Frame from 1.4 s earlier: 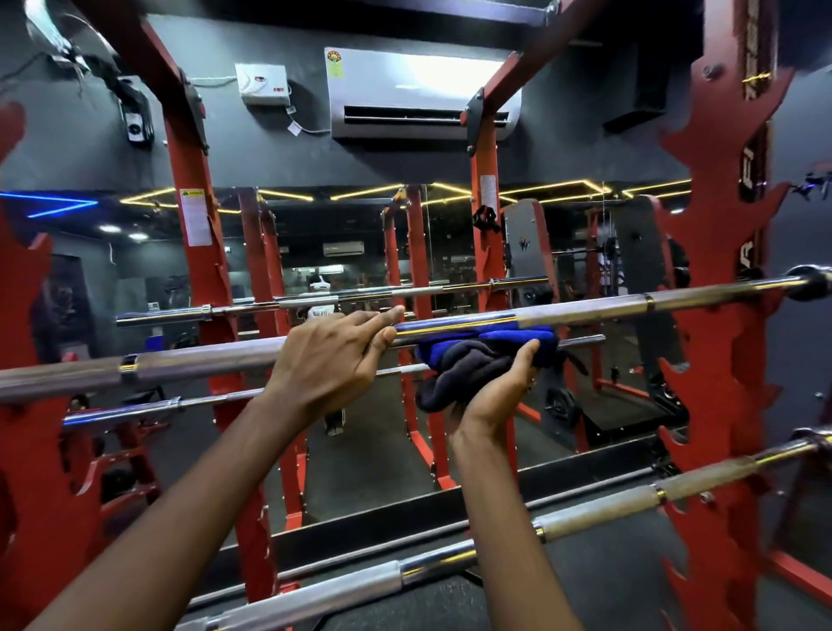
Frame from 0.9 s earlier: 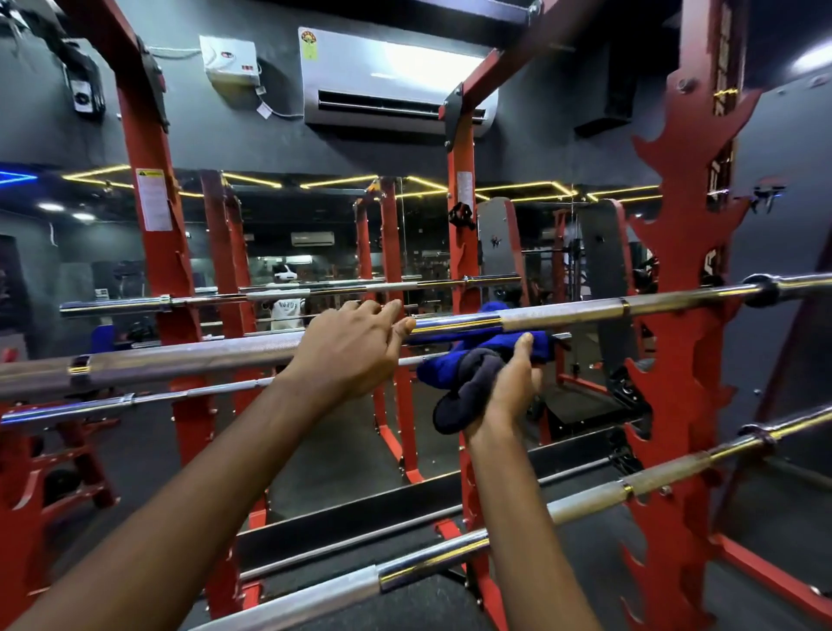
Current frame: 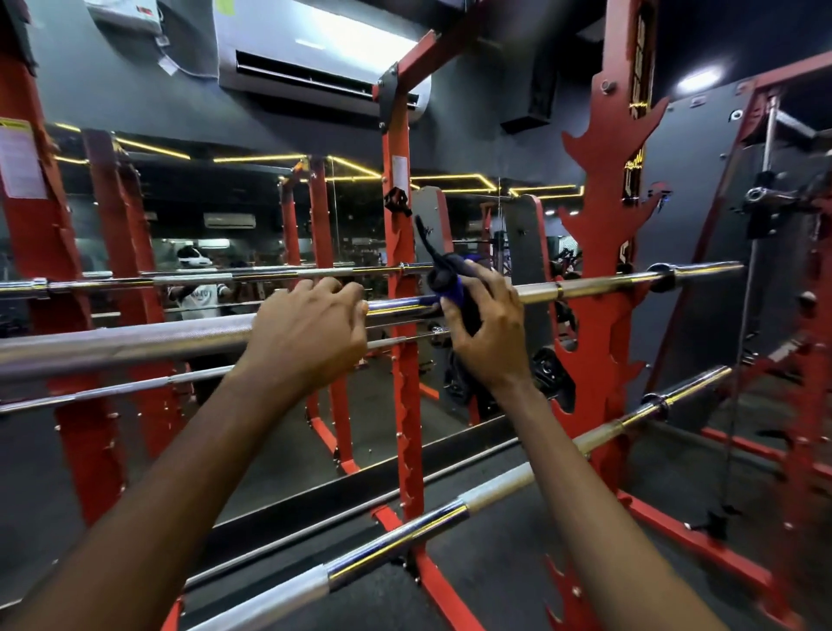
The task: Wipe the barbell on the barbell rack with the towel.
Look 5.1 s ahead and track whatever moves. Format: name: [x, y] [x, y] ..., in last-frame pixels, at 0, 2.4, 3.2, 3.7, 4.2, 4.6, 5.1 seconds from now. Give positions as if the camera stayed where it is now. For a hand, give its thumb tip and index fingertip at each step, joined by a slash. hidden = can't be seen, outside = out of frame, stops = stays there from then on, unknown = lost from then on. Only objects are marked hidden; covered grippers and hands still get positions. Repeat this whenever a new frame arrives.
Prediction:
blue and black towel: [460, 293] [537, 320] [565, 274] [588, 276] [595, 307] [603, 307] [627, 278]
left hand: [369, 298]/[363, 279] [492, 290]/[477, 271] [546, 306]/[524, 269] [561, 305]/[539, 267] [574, 291]/[564, 261] [600, 283]/[594, 261] [613, 285]/[605, 260]
right hand: [452, 298]/[460, 274] [550, 296]/[560, 291] [560, 272]/[560, 261] [585, 287]/[587, 268] [605, 294]/[618, 288] [614, 295]/[628, 284] [613, 280]/[617, 270]

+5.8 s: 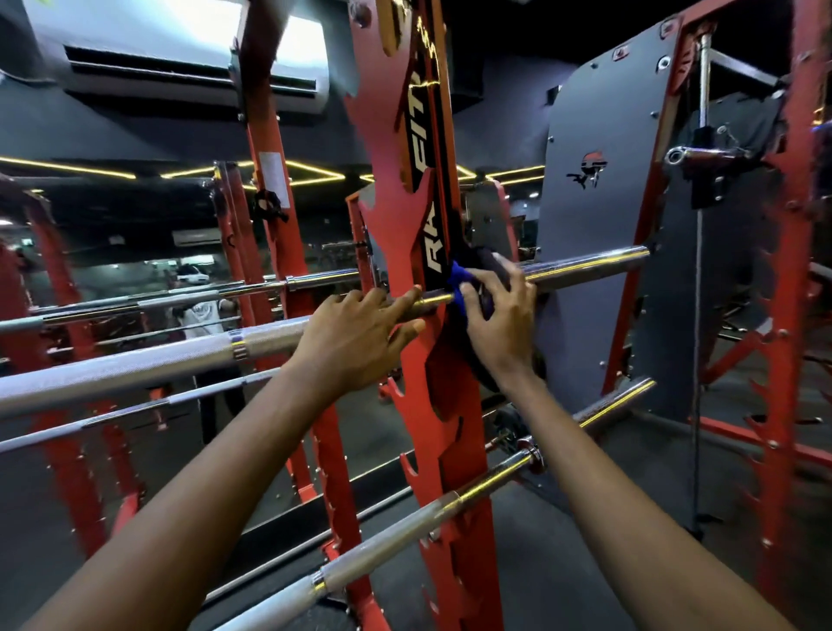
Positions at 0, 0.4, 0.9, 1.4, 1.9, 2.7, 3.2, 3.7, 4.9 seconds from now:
blue and black towel: [474, 289] [468, 293] [517, 283] [532, 261] [525, 264] [551, 260] [533, 293] [514, 326] [583, 254]
left hand: [421, 319]/[418, 279] [437, 319]/[429, 283] [461, 309]/[442, 278] [496, 303]/[491, 258] [533, 309]/[519, 243] [532, 292]/[514, 246] unknown
right hand: [465, 293]/[467, 277] [466, 304]/[465, 281] [525, 256]/[525, 241] [522, 270]/[520, 256] [524, 261]/[517, 255] [551, 256]/[550, 249] unknown

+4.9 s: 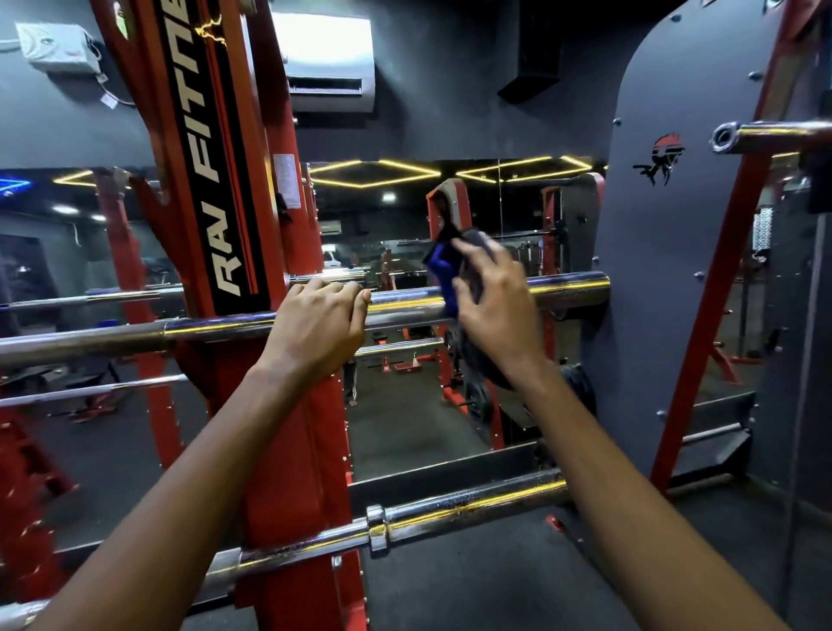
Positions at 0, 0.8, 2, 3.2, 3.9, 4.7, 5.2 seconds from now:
blue and black towel: [460, 280] [493, 271] [544, 330] [474, 294] [452, 305] [394, 390] [506, 429]
left hand: [364, 295]/[354, 312] [430, 316]/[432, 262] [481, 275]/[457, 295] [402, 302]/[401, 275] [340, 324]/[341, 289] [357, 324]/[349, 285] [435, 473]/[435, 438]
right hand: [459, 279]/[463, 238] [489, 280]/[497, 256] [587, 293]/[549, 306] [461, 320]/[461, 293] [439, 318]/[472, 296] [415, 338]/[401, 343] [499, 429]/[504, 411]

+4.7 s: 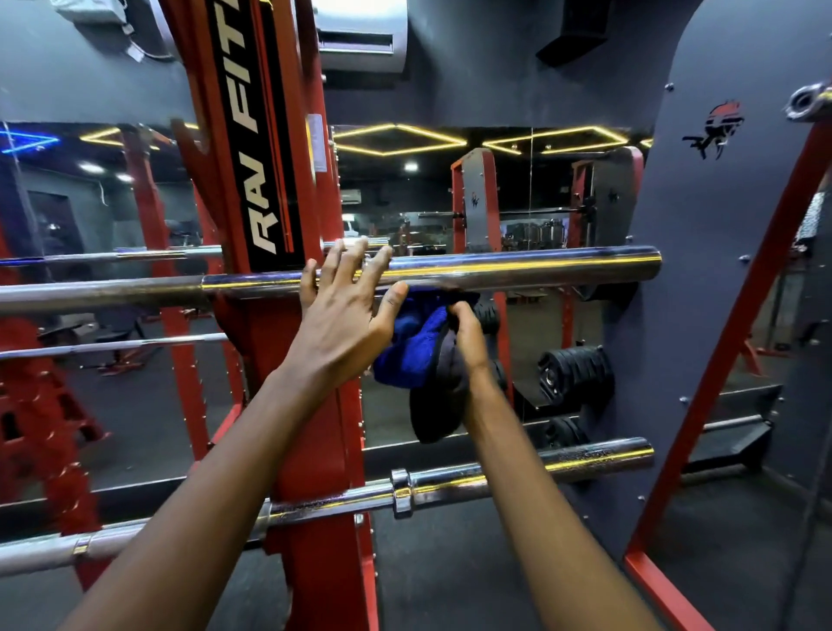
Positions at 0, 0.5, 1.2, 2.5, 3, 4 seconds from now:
blue and black towel: [426, 358] [536, 404] [563, 443] [560, 452] [564, 449] [578, 451]
left hand: [396, 288]/[388, 248] [464, 443]/[463, 408] [469, 463]/[454, 478] [483, 485]/[478, 452] [485, 481]/[479, 452] [485, 480]/[472, 458]
right hand: [450, 307]/[435, 311] [529, 404]/[534, 386] [555, 448]/[562, 431] [558, 467]/[567, 427] [575, 456]/[578, 434] [574, 465]/[587, 441]

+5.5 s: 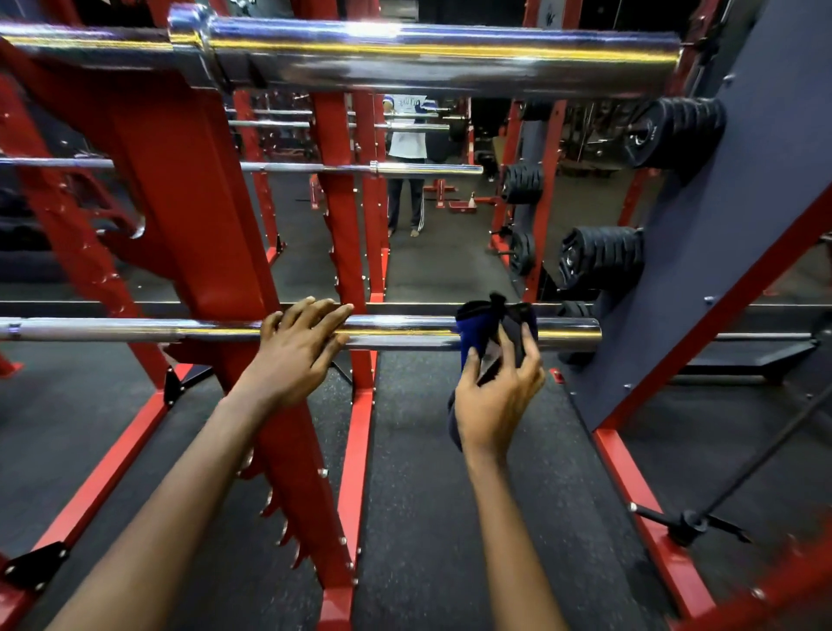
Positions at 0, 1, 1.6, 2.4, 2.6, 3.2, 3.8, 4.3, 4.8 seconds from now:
blue and black towel: [489, 338] [403, 308] [377, 337] [328, 396] [337, 342] [319, 323] [312, 335] [253, 334] [240, 319]
left hand: [340, 336]/[347, 308] [276, 342]/[289, 306] [277, 344]/[289, 314] [254, 330]/[290, 309] [249, 330]/[288, 308] [199, 349]/[210, 310] [198, 355]/[206, 317] [150, 332]/[172, 319] [125, 333]/[146, 304]
right hand: [476, 357]/[501, 331] [399, 303]/[417, 292] [357, 354]/[388, 328] [352, 373]/[355, 366] [325, 360]/[338, 330] [310, 323]/[313, 296] [270, 344]/[264, 317] [217, 344]/[209, 317] [233, 325]/[251, 301]

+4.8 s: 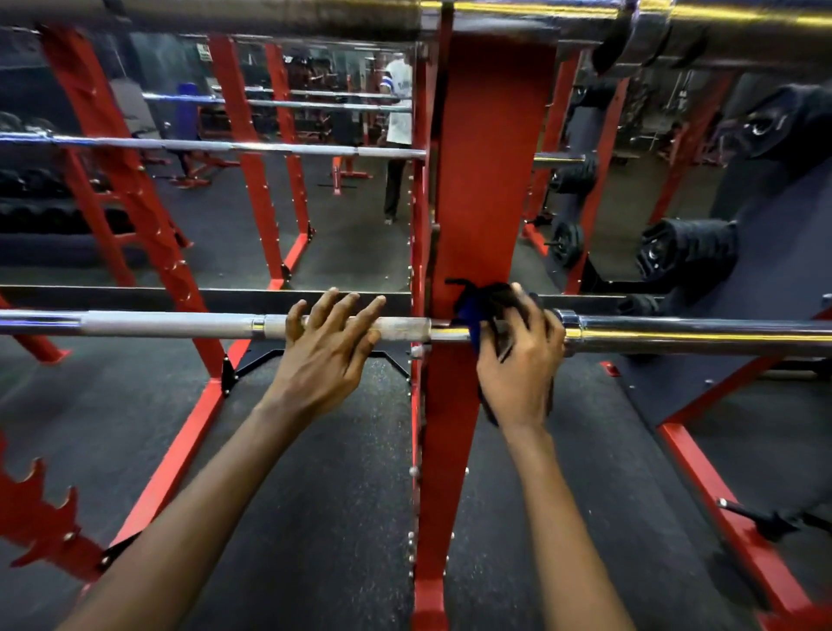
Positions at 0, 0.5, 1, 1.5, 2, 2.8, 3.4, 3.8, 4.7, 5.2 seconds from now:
blue and black towel: [491, 319] [502, 330] [493, 357] [390, 334] [413, 358] [467, 360] [371, 316] [355, 320] [343, 305] [316, 301]
left hand: [368, 333]/[375, 301] [326, 325]/[331, 301] [325, 325]/[334, 304] [270, 332]/[285, 304] [265, 334]/[281, 303] [266, 333]/[284, 304] [267, 333]/[284, 304] [266, 332]/[285, 304] [197, 330]/[212, 297] [185, 322]/[205, 297]
right hand: [490, 325]/[499, 300] [487, 340]/[504, 316] [501, 349]/[538, 352] [369, 340]/[381, 306] [422, 333]/[427, 307] [475, 315]/[487, 321] [352, 322]/[373, 299] [340, 316]/[384, 299] [317, 304]/[352, 291] [317, 300]/[316, 278]

